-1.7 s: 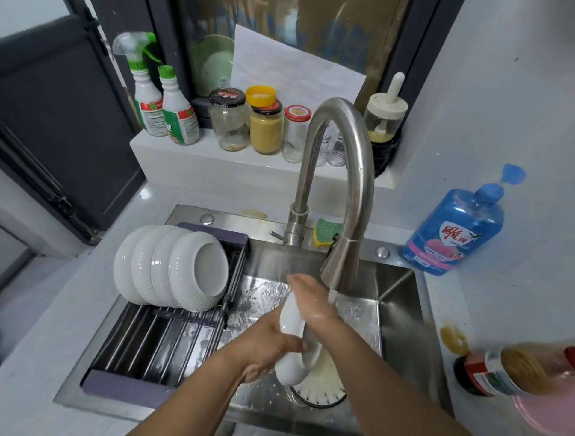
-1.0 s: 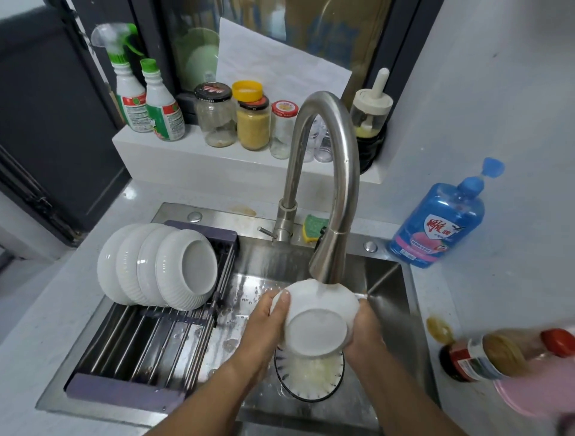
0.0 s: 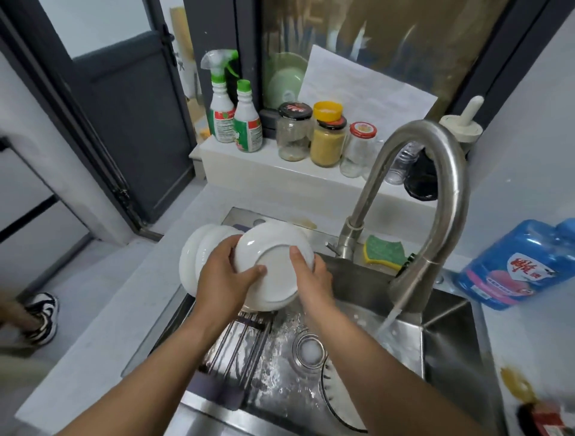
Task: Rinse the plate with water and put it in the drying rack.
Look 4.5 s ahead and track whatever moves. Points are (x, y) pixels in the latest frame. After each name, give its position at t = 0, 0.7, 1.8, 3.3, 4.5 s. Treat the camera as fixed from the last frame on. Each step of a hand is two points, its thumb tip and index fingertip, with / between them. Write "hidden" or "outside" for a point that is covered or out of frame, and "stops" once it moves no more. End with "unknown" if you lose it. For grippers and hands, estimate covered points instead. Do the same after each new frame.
small white dish: (272, 266) (255, 261) (252, 273) (260, 275) (260, 275)
left hand: (265, 265)/(248, 237) (248, 276)/(221, 251) (254, 297)/(227, 270) (318, 375)/(313, 357) (311, 383)/(326, 371)
right hand: (290, 247)/(299, 254) (261, 225)/(267, 231) (261, 237)/(271, 238) (382, 381)/(374, 375) (393, 401)/(395, 402)

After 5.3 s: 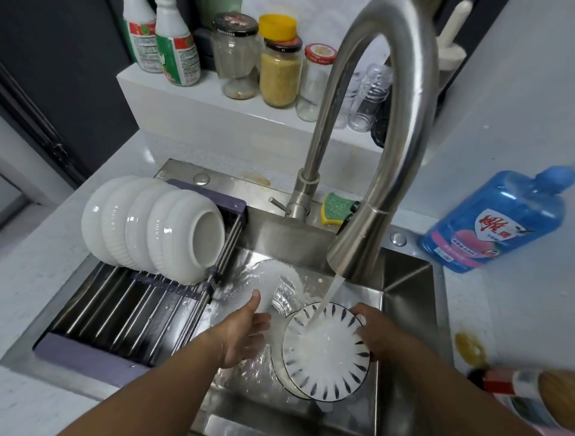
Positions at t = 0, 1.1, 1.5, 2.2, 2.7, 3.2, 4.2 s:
blue-patterned white plate: (325, 352) (294, 314) (284, 311) (293, 310) (287, 308) (279, 313) (285, 294)
left hand: (256, 289)/(272, 319) (264, 318)/(270, 295) (252, 288)/(260, 276) (258, 269)/(278, 292) (271, 296)/(273, 284) (275, 278)/(281, 284) (243, 267)/(261, 278)
right hand: (363, 335)/(345, 321) (345, 297)/(340, 294) (328, 309)/(339, 275) (290, 338)/(286, 329) (308, 261)/(316, 271) (285, 262)/(282, 249) (303, 269)/(298, 281)

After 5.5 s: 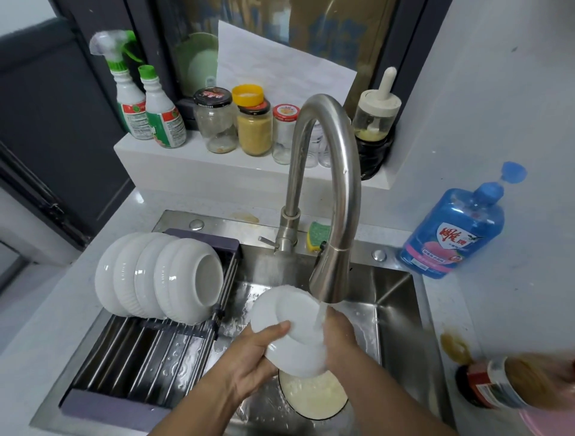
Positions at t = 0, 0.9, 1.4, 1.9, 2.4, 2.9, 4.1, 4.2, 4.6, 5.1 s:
blue-patterned white plate: (291, 330) (293, 331) (290, 329) (287, 328) (288, 327) (287, 303) (306, 324) (300, 317) (298, 310) (300, 322)
left hand: (294, 333)/(295, 319) (296, 344)/(303, 308) (257, 289)/(279, 308) (267, 331)/(278, 322) (263, 314)/(265, 320) (269, 318)/(273, 311) (265, 304)/(292, 323) (266, 305)/(284, 313) (276, 314)/(281, 313) (257, 301)/(274, 312)
right hand: (323, 304)/(316, 313) (300, 277)/(309, 298) (311, 289)/(315, 294) (298, 331)/(316, 352) (328, 319)/(322, 331) (311, 314)/(315, 319) (272, 354)/(258, 340) (291, 355)/(284, 355) (331, 298)/(337, 297) (330, 319)/(326, 329)

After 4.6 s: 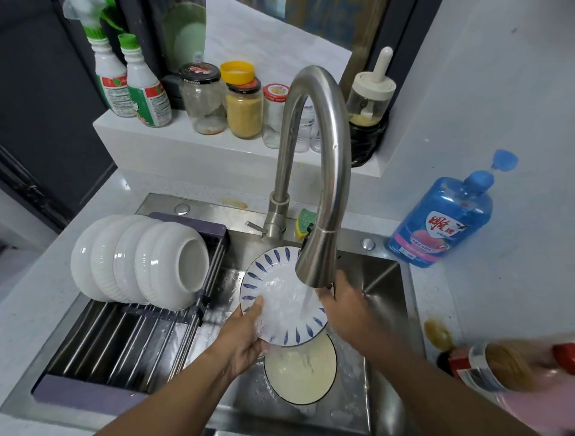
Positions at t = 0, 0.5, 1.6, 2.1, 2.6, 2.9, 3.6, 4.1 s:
blue-patterned white plate: (285, 297) (287, 309) (215, 295) (159, 289) (149, 313) (150, 306) (129, 305) (136, 307)
left hand: (263, 300)/(268, 299) (243, 286)/(261, 298) (185, 276)/(196, 259) (116, 302)/(105, 253) (105, 316)/(91, 288) (108, 311)/(90, 285) (176, 315)/(179, 289) (243, 331)/(248, 327)
right hand: (318, 284)/(325, 284) (317, 306)/(313, 315) (233, 319)/(244, 318) (163, 308)/(190, 291) (147, 321)/(180, 311) (151, 315)/(184, 298) (207, 316)/(219, 319) (310, 343)/(316, 351)

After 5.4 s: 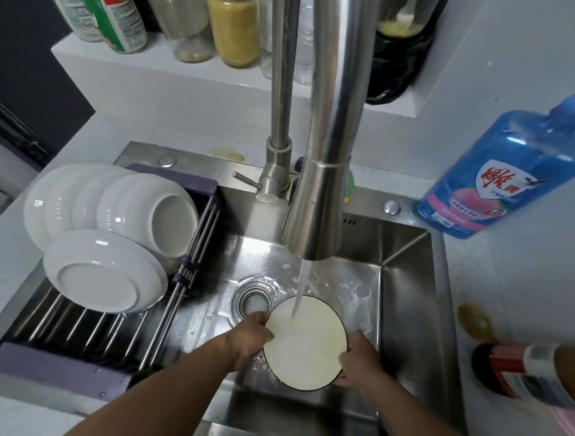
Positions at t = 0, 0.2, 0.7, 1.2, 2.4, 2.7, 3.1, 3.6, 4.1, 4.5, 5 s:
cream plate with dark rim: (305, 343) (302, 336) (288, 295) (302, 291) (266, 283) (276, 300) (281, 315) (254, 278) (264, 296) (272, 336) (274, 310)
left hand: (263, 344)/(275, 328) (259, 340)/(267, 321) (253, 294)/(257, 278) (263, 312)/(274, 281) (244, 240)/(264, 275) (248, 250)/(256, 273) (268, 256)/(274, 281) (217, 255)/(237, 263) (237, 282)/(253, 290) (306, 267)/(310, 274) (244, 253)/(267, 279)
right hand: (350, 363)/(341, 350) (348, 355)/(344, 343) (339, 305)/(335, 296) (281, 297)/(284, 297) (258, 292)/(260, 281) (273, 275)/(289, 260) unknown

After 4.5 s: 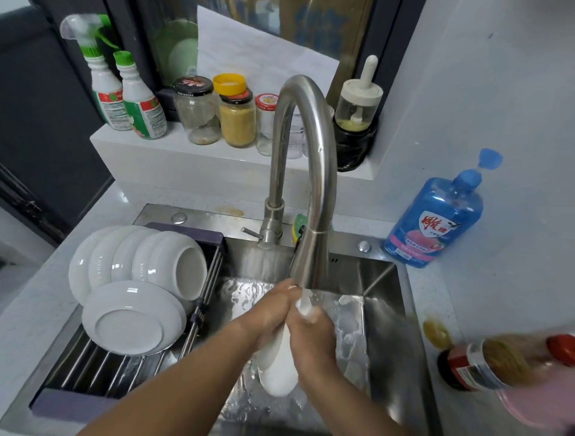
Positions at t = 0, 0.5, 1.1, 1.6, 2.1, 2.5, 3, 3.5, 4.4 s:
cream plate with dark rim: (282, 355) (281, 335) (287, 323) (278, 338) (285, 323) (277, 318) (273, 298) (292, 309) (278, 304)
left hand: (303, 299)/(306, 304) (251, 292)/(269, 314) (262, 298)/(281, 310) (268, 277)/(279, 303) (257, 298)/(267, 309) (246, 301)/(257, 300) (277, 341)/(270, 306) (252, 290)/(278, 296) (252, 310)/(254, 275)
right hand: (290, 307)/(289, 314) (289, 302)/(292, 311) (297, 288)/(298, 299) (293, 305)/(291, 306) (265, 362)/(276, 345) (311, 312)/(314, 297) (314, 309)/(311, 309) (266, 306)/(265, 281) (306, 308)/(301, 293)

